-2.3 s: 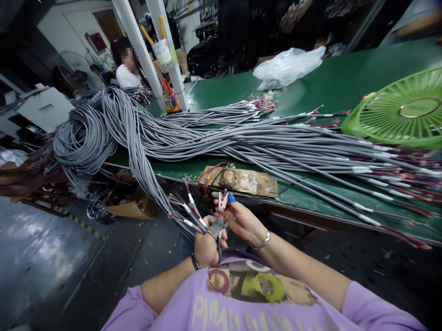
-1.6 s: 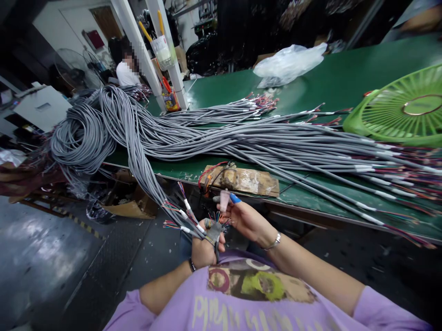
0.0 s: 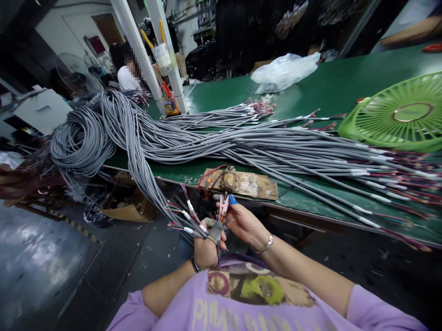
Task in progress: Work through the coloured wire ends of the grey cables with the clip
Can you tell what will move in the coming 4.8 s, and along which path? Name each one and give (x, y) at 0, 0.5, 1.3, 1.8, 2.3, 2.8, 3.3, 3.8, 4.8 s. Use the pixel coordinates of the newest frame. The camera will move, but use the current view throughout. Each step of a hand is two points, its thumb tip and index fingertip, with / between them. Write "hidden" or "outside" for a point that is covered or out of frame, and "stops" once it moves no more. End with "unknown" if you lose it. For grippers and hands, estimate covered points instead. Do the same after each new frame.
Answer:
left hand: (219, 222)/(219, 229) (220, 221)/(218, 228) (216, 224)/(216, 231) (223, 226)/(219, 233) (222, 226)/(219, 234) (223, 222)/(221, 228) (225, 219)/(222, 227) (219, 223)/(218, 230) (240, 243)/(231, 255)
right hand: (226, 196)/(221, 201) (226, 195)/(221, 200) (229, 198)/(219, 209) (222, 223)/(221, 225) (221, 223)/(223, 228) (229, 194)/(225, 209) (227, 197)/(222, 201) (232, 195)/(222, 206) (223, 231)/(223, 234)

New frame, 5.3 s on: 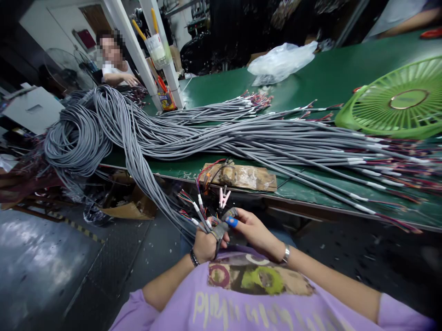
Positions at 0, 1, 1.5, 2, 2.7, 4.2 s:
left hand: (227, 223)/(224, 228) (222, 217)/(221, 224) (226, 212)/(226, 220) (224, 216)/(223, 221) (225, 215)/(223, 220) (224, 223)/(222, 231)
right hand: (227, 219)/(227, 224) (230, 193)/(225, 206) (229, 188)/(221, 198) (228, 189)/(221, 195) (230, 187)/(221, 196) (224, 223)/(228, 225)

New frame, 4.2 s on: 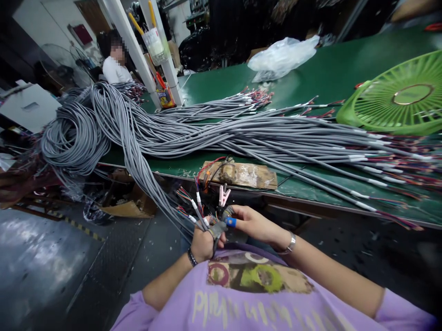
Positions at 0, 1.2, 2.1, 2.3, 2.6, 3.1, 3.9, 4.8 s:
left hand: (224, 221)/(222, 229) (218, 219)/(217, 226) (219, 208)/(218, 215) (221, 209)/(218, 215) (219, 213)/(217, 220) (226, 222)/(224, 229) (226, 216)/(224, 224) (230, 215)/(227, 225)
right hand: (225, 222)/(228, 223) (221, 218)/(227, 221) (229, 185)/(220, 198) (228, 185)/(220, 194) (233, 186)/(225, 198) (218, 219)/(216, 219) (230, 192)/(225, 201) (230, 188)/(222, 196)

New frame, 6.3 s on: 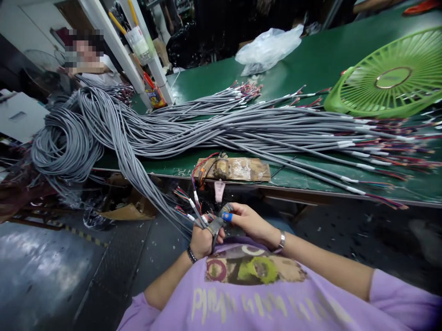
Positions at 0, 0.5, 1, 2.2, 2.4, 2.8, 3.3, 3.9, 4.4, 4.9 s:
left hand: (221, 217)/(221, 227) (210, 214)/(209, 219) (218, 207)/(220, 214) (218, 207)/(219, 213) (218, 205)/(220, 212) (219, 206)/(220, 214) (215, 210)/(215, 216) (216, 205)/(215, 211) (216, 207)/(217, 216) (215, 210)/(216, 216)
right hand: (221, 214)/(225, 218) (211, 211)/(217, 216) (224, 183)/(217, 194) (222, 186)/(218, 193) (222, 185)/(216, 191) (222, 182)/(215, 188) (222, 187)/(217, 192) (222, 183)/(211, 192) (225, 183)/(216, 191) (221, 185)/(218, 192)

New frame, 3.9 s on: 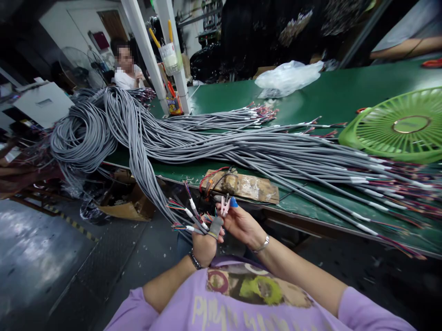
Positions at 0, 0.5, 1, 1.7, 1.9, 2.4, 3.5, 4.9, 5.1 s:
bunch of grey cables with coloured wire ends: (145, 177) (145, 177) (144, 177) (146, 176) (146, 176) (145, 177) (142, 191) (147, 177) (146, 178)
left hand: (221, 218)/(219, 224) (221, 221)/(220, 230) (220, 224)/(219, 230) (223, 222)/(223, 231) (222, 222)/(221, 230) (215, 223)/(215, 229) (243, 257)/(239, 237) (220, 229)/(218, 236) (220, 229)/(218, 237)
right hand: (231, 198)/(217, 205) (233, 198)/(223, 205) (229, 199)/(224, 206) (227, 195)/(223, 200) (228, 194)/(222, 201) (235, 203)/(228, 211) (235, 244)/(233, 241) (227, 231)/(230, 234) (224, 230)/(226, 230)

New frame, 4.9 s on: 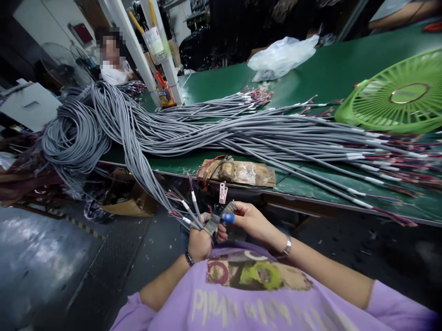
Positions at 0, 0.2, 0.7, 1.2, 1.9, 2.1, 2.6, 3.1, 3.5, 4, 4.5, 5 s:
left hand: (219, 216)/(218, 224) (219, 216)/(218, 224) (226, 221)/(222, 228) (220, 218)/(218, 226) (217, 217)/(217, 226) (216, 216)/(214, 225) (220, 218)/(219, 227) (214, 215)/(213, 221) (212, 213)/(210, 218) (210, 213)/(209, 218) (220, 212)/(218, 218) (224, 208)/(222, 215)
right hand: (225, 217)/(229, 220) (222, 216)/(224, 217) (222, 217)/(224, 221) (219, 214)/(222, 219) (217, 214)/(221, 217) (217, 215)/(220, 218) (217, 213)/(221, 217) (218, 214)/(222, 218) (218, 218)/(224, 222) (217, 229)/(218, 230) (225, 190)/(222, 202) (230, 183)/(224, 199)

